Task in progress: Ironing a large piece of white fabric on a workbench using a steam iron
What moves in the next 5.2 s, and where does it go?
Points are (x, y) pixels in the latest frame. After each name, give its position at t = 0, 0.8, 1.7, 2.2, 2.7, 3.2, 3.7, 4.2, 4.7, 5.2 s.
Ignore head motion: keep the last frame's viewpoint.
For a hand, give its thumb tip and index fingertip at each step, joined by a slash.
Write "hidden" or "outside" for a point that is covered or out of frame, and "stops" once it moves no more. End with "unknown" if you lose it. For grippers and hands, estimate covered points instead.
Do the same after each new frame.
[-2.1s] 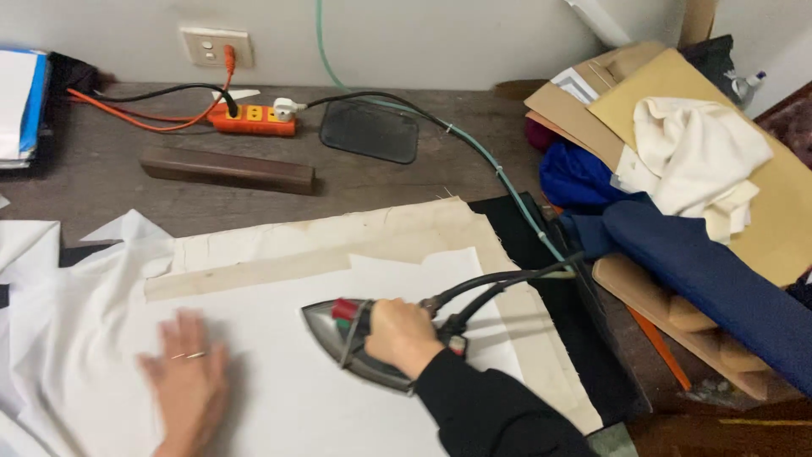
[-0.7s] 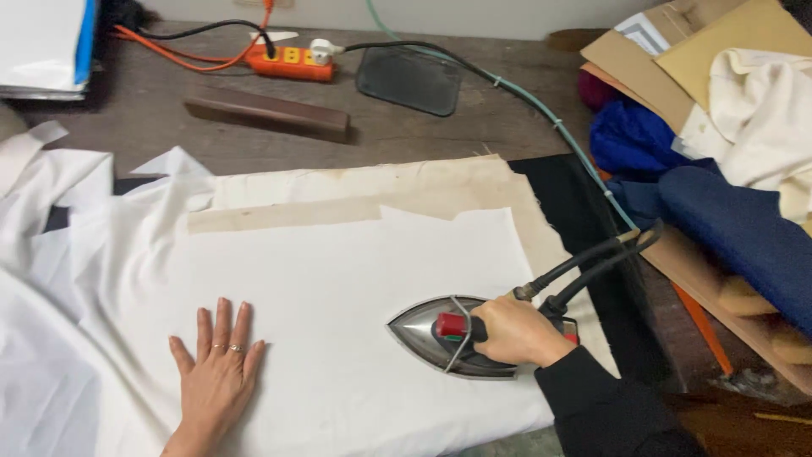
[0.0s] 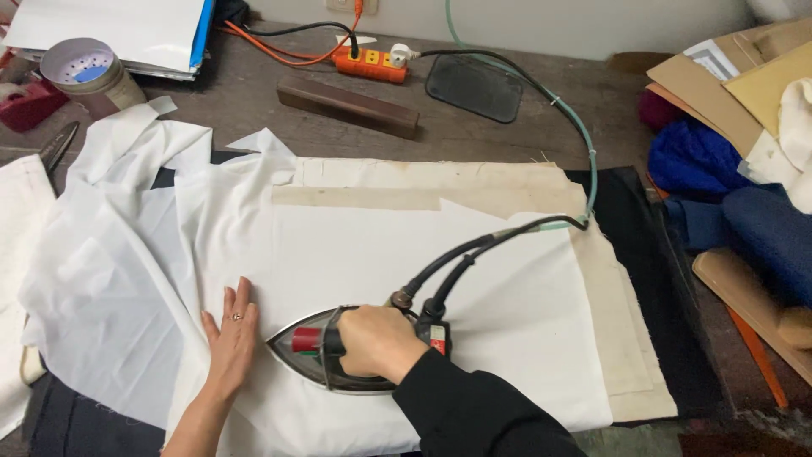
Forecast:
steam iron: (349, 350) (537, 369) (580, 377) (571, 338) (548, 196) (505, 95) stops
large white fabric: (285, 292) (285, 292) (285, 292) (285, 292) (285, 292) (285, 292) (285, 292) (285, 292) (316, 302) (303, 287)
left hand: (253, 308)/(245, 281) (405, 314)/(400, 271) (419, 318)/(413, 276) (416, 318)/(410, 274) (418, 313)/(406, 269) (408, 290)/(404, 275) (411, 311)/(404, 269) (412, 310)/(403, 269) (448, 426)/(447, 357) (283, 358)/(301, 327)
right hand: (350, 354)/(356, 343) (552, 380)/(558, 376) (590, 392)/(600, 387) (578, 336)/(589, 326) (550, 185)/(559, 183) (505, 88)/(516, 85) (558, 166)/(555, 159) (595, 357)/(596, 367) (582, 380)/(579, 400) (634, 237)/(634, 256)

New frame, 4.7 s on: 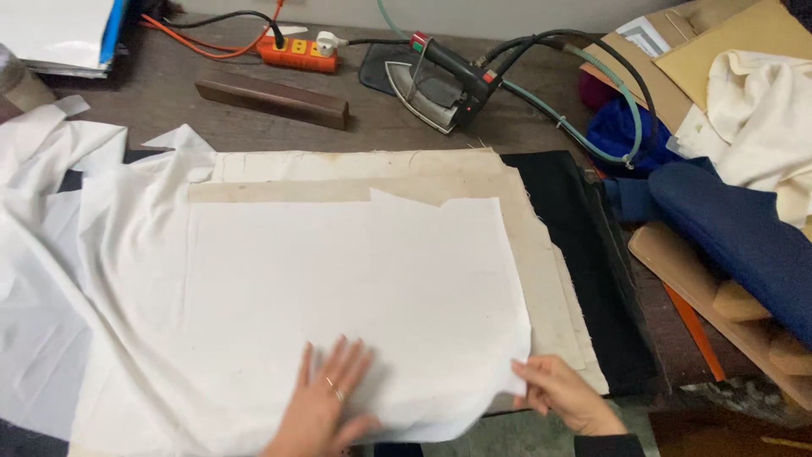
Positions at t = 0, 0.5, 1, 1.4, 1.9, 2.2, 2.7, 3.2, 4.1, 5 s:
steam iron: (439, 85) (439, 85) (439, 85) (439, 85) (439, 85) (439, 85) (439, 85) (439, 85) (434, 86) (478, 260)
large white fabric: (266, 305) (251, 289) (263, 221) (263, 192) (259, 207) (259, 222) (262, 250) (264, 254) (255, 247) (255, 247)
left hand: (377, 422)/(369, 353) (207, 364)/(223, 331) (20, 209)/(16, 198) unknown
right hand: (512, 366)/(510, 386) (556, 219)/(557, 239) (552, 101)/(544, 107) (582, 174)/(578, 170) (514, 249)/(509, 258) (512, 265)/(513, 273) (523, 296)/(527, 302) (493, 221)/(485, 220) (420, 69)/(442, 73) (483, 256)/(491, 250)

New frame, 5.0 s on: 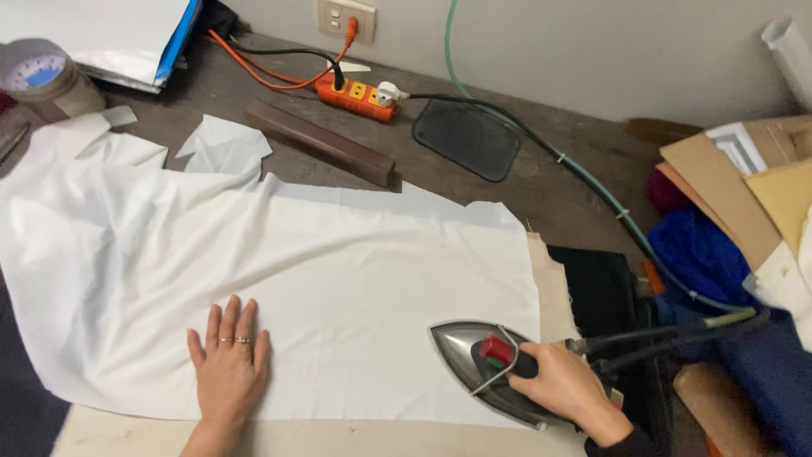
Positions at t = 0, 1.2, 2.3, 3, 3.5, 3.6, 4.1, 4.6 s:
steam iron: (501, 372) (328, 348) (303, 382) (526, 400) (497, 395) (478, 390) (320, 354) (239, 362)
left hand: (265, 337)/(250, 303) (184, 348)/(163, 311) (140, 339)/(142, 310) (279, 352)/(271, 314) (332, 368)/(324, 324) (329, 368)/(321, 325) (169, 362)/(148, 325) (127, 371)/(100, 336)
right hand: (509, 377)/(518, 366) (324, 350)/(336, 342) (310, 393)/(322, 376) (552, 420)/(560, 417) (508, 407)/(517, 407) (488, 402)/(496, 400) (299, 350)/(319, 333) (234, 371)/(249, 356)

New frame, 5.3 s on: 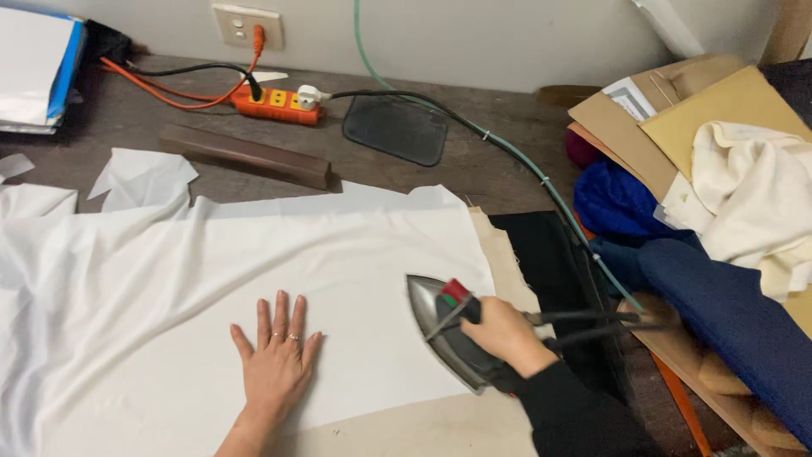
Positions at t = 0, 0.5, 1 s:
steam iron: (462, 333) (514, 321) (420, 137)
left hand: (319, 337)/(300, 299) (320, 339)/(300, 298) (286, 326)/(294, 298)
right hand: (465, 323)/(475, 322) (514, 311)/(525, 323) (414, 129)/(434, 131)

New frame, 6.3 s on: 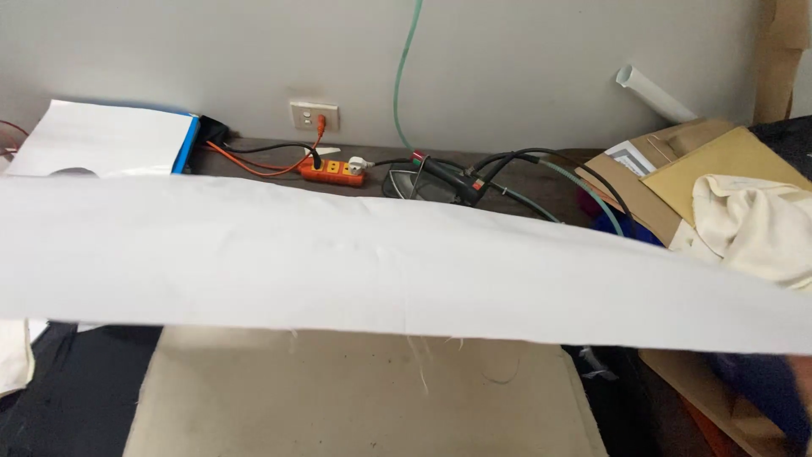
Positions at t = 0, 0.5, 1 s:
large white fabric: hidden (351, 293) (342, 322)

